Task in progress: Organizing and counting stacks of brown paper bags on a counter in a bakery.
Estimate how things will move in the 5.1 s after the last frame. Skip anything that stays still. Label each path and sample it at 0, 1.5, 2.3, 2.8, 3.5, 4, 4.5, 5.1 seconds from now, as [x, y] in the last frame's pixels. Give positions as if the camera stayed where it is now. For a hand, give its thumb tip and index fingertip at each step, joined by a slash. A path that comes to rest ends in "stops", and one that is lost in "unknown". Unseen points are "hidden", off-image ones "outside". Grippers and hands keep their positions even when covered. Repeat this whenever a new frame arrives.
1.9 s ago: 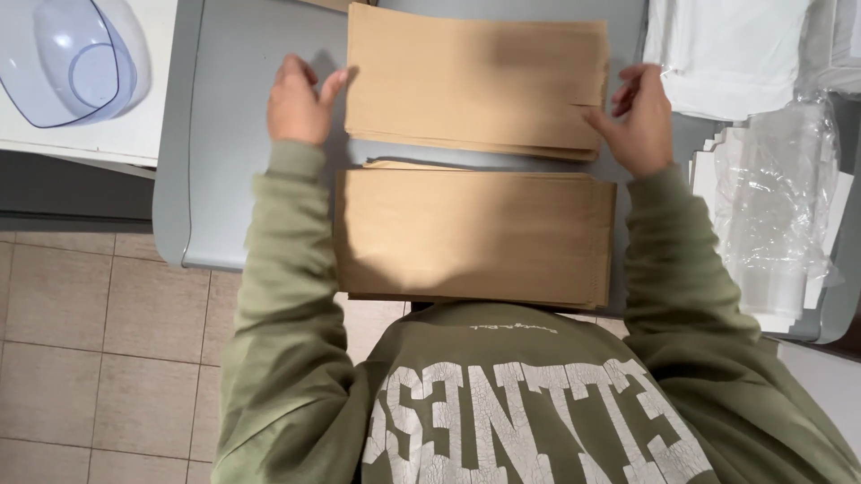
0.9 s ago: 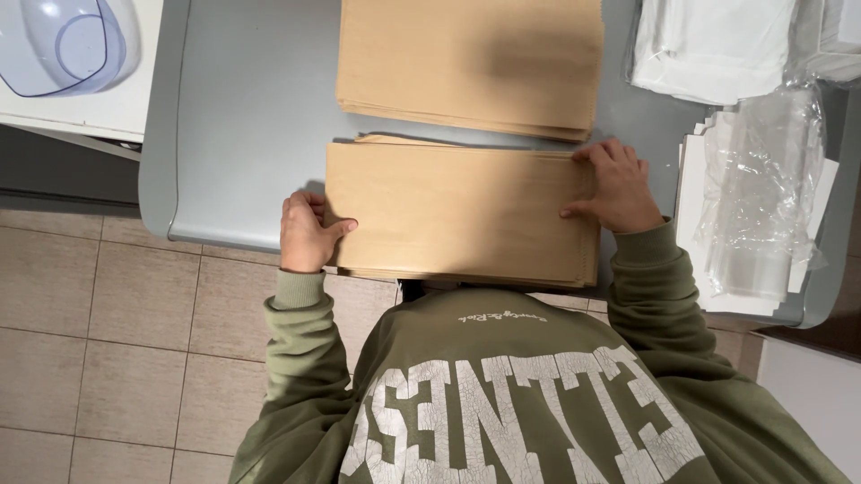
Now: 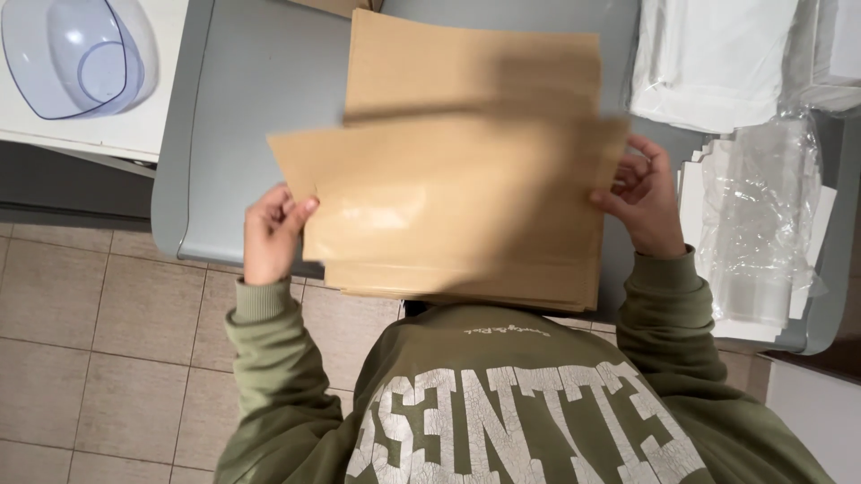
brown paper bag: [455, 196] [475, 81] [475, 81] [475, 81] hidden hidden hidden hidden
brown paper bag: [460, 282] [460, 282] [456, 228] [453, 241] [470, 67] [466, 75] stops
brown paper bag: hidden hidden hidden [432, 174] [432, 174] [432, 174] [432, 174] [432, 217]
left hand: [317, 201]/[321, 196] [367, 228]/[334, 199] [341, 228]/[335, 225] [319, 230]/[313, 236] [359, 56]/[339, 59] [343, 85]/[305, 90] [364, 221]/[329, 201] [364, 219]/[327, 199]
right hand: [594, 195]/[624, 139] [553, 245]/[561, 166] [550, 252]/[558, 172] [571, 216]/[599, 145] [572, 102]/[604, 75] [551, 155]/[569, 110] [545, 225]/[553, 162] [547, 212]/[558, 172]

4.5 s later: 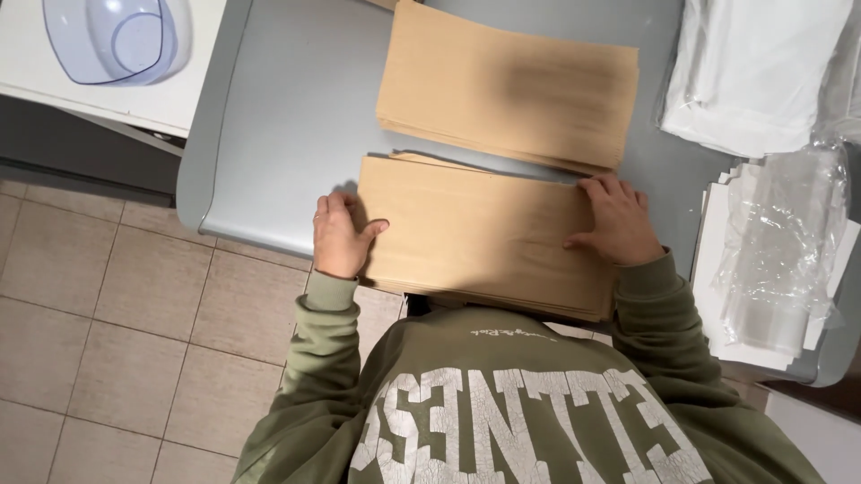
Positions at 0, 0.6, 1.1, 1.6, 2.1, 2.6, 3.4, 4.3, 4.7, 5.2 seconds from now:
brown paper bag: [484, 235] [482, 233] [481, 244] [482, 246] [480, 257] [491, 192] [514, 91] [498, 93] stops
brown paper bag: hidden hidden hidden hidden hidden [488, 240] [488, 240] [488, 240] [471, 234] [464, 247]
left hand: [386, 225]/[353, 202] [385, 223]/[349, 200] [384, 228]/[351, 181] [387, 229]/[347, 203] [380, 235]/[367, 209] [351, 155]/[350, 147] [402, 53]/[381, 33] [377, 217]/[346, 190] [377, 214]/[340, 180] [362, 222]/[340, 205]
right hand: [567, 245]/[581, 183] [571, 233]/[587, 194] [601, 224]/[603, 226] [595, 219]/[604, 226] [592, 220]/[602, 225] [618, 216]/[656, 164] [602, 132]/[651, 103] [562, 229]/[584, 184] [577, 202]/[588, 204] [580, 215]/[588, 221]

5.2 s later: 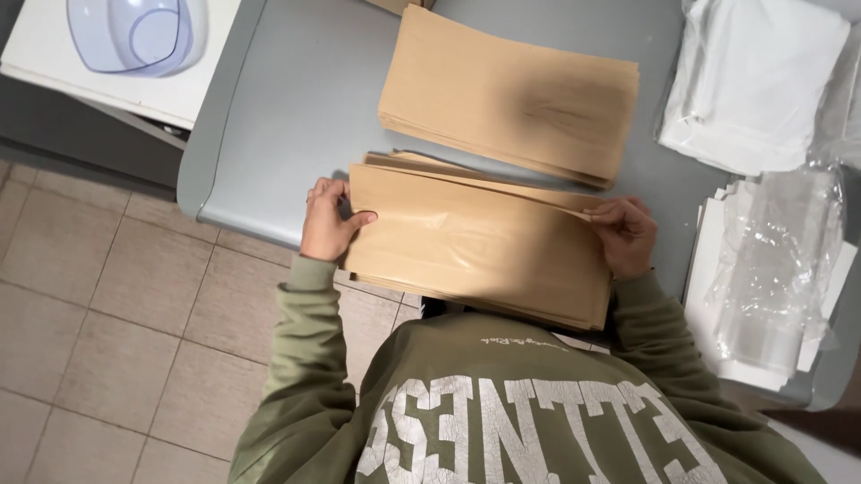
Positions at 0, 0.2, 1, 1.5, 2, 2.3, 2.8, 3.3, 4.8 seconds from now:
brown paper bag: [475, 243] [474, 241] [510, 85] [500, 79] [500, 81] [500, 81] [500, 81] [500, 81] hidden
brown paper bag: hidden hidden [479, 228] [479, 228] [479, 228] [479, 228] [472, 225] [465, 225] [497, 66]
left hand: [375, 218]/[355, 199] [361, 213]/[347, 208] [393, 58]/[373, 36] [402, 58]/[389, 46] [367, 192]/[338, 165] [374, 207]/[349, 187] [372, 211]/[342, 189] [351, 206]/[344, 207] [392, 51]/[360, 35]
right hand: [589, 216]/[597, 222] [587, 216]/[601, 215] [616, 93]/[663, 53] [593, 87]/[638, 53] [557, 222]/[565, 171] [557, 230]/[573, 178] [554, 233]/[571, 178] [555, 234]/[572, 177] [595, 112]/[636, 78]

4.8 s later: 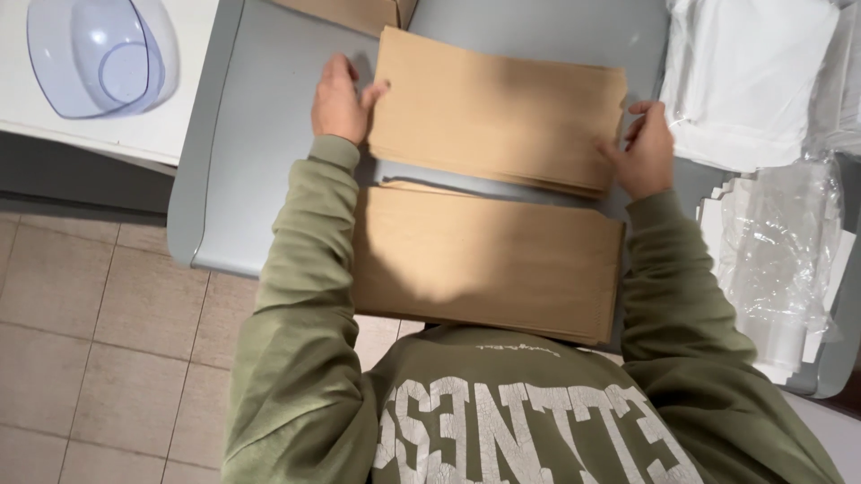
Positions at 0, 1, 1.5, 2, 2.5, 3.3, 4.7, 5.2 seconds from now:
brown paper bag: [496, 114] [494, 139] [494, 139] [494, 139] [494, 139] hidden hidden hidden
brown paper bag: [484, 262] [484, 262] [480, 264] [481, 267] [476, 205] [497, 115] [494, 124] [494, 124]
brown paper bag: hidden hidden hidden hidden [474, 314] [474, 314] [475, 278] [466, 287]
left hand: [386, 93]/[352, 80] [377, 254]/[344, 236] [377, 257]/[345, 236] [366, 262]/[362, 252] [342, 201]/[345, 180] [398, 107]/[355, 85] [365, 263]/[342, 248] [346, 278]/[343, 271]
right hand: [597, 146]/[639, 113] [561, 271]/[573, 218] [560, 269]/[573, 217] [560, 270]/[574, 219] [604, 240]/[634, 189] [589, 145]/[627, 119] [555, 275]/[566, 219] [559, 275]/[576, 210]

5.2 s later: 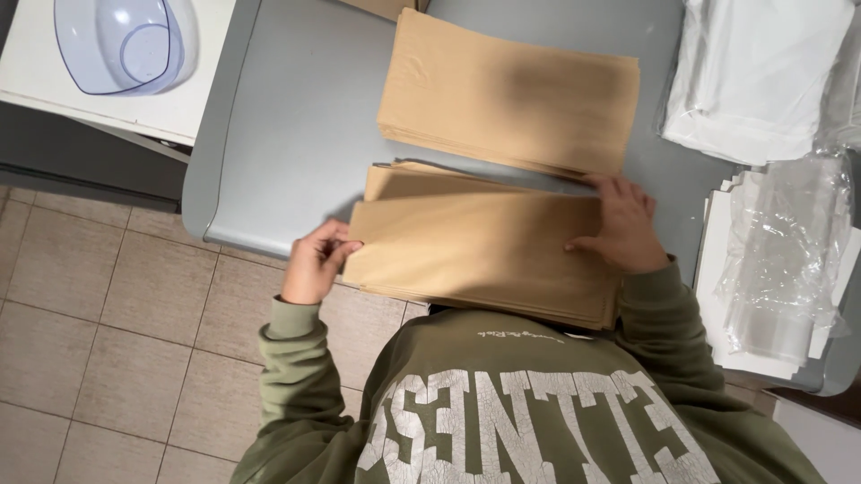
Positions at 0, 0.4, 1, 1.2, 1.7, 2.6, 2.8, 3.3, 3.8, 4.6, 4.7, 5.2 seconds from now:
brown paper bag: [478, 251] [517, 103] [511, 83] [510, 83] [505, 88] [505, 88] [505, 88] [505, 88] hidden hidden hidden hidden
brown paper bag: hidden [486, 243] [486, 243] [486, 243] [486, 243] [484, 234] [482, 232] [487, 209] [503, 79] [501, 86] stops
left hand: [358, 244]/[356, 237] [378, 108]/[368, 97] [404, 76]/[382, 67] [400, 78]/[372, 65] [392, 220]/[347, 197] [390, 229]/[354, 202] [378, 230]/[365, 217] [358, 200]/[355, 191] [391, 65]/[373, 67] [367, 205]/[338, 189] [377, 220]/[347, 202] [383, 225]/[353, 205]
right hand: [570, 247]/[588, 182] [631, 161]/[657, 128] [599, 126]/[639, 102] [597, 130]/[648, 103] [559, 247]/[568, 191] [556, 246]/[574, 184] [557, 246]/[575, 185] [601, 214]/[626, 170] [600, 86]/[637, 58] [560, 236]/[569, 181] [558, 242]/[574, 178] [555, 245]/[574, 185]

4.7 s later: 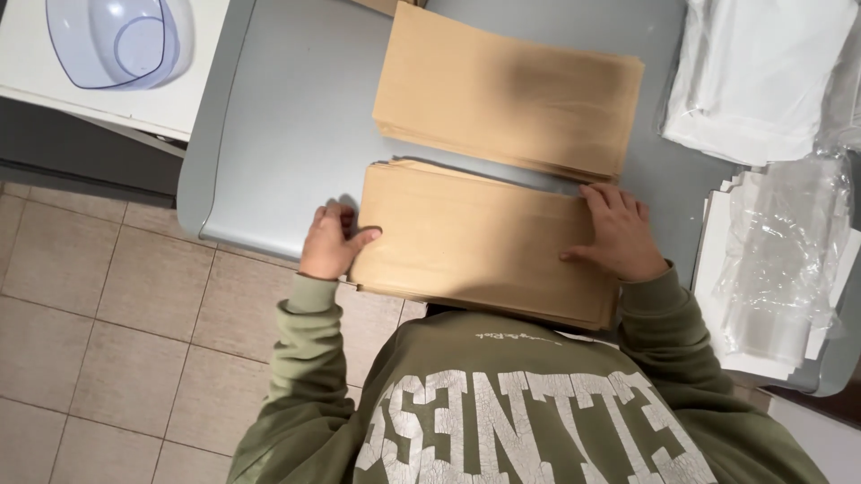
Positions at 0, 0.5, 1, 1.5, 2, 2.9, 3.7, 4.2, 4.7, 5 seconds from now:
brown paper bag: [483, 245] [483, 245] [486, 243] [481, 244] [512, 86] [506, 95] [506, 95] [506, 95] hidden hidden
brown paper bag: hidden hidden hidden hidden [485, 248] [485, 248] [483, 242] [488, 241] [519, 102] [508, 85]
left hand: [380, 232]/[350, 213] [386, 237]/[356, 217] [383, 239]/[356, 217] [375, 238]/[367, 227] [386, 74]/[376, 67] [384, 201]/[347, 182] [385, 231]/[367, 219] [360, 230]/[355, 221] [397, 75]/[383, 74] [399, 54]/[380, 54]
right hand: [565, 255]/[582, 190] [561, 258]/[581, 196] [561, 258]/[580, 197] [563, 260]/[582, 196] [631, 129]/[680, 92] [571, 247]/[583, 187] [567, 247]/[588, 195] [603, 230]/[637, 168] [628, 133]/[635, 116] [609, 102]/[634, 82]

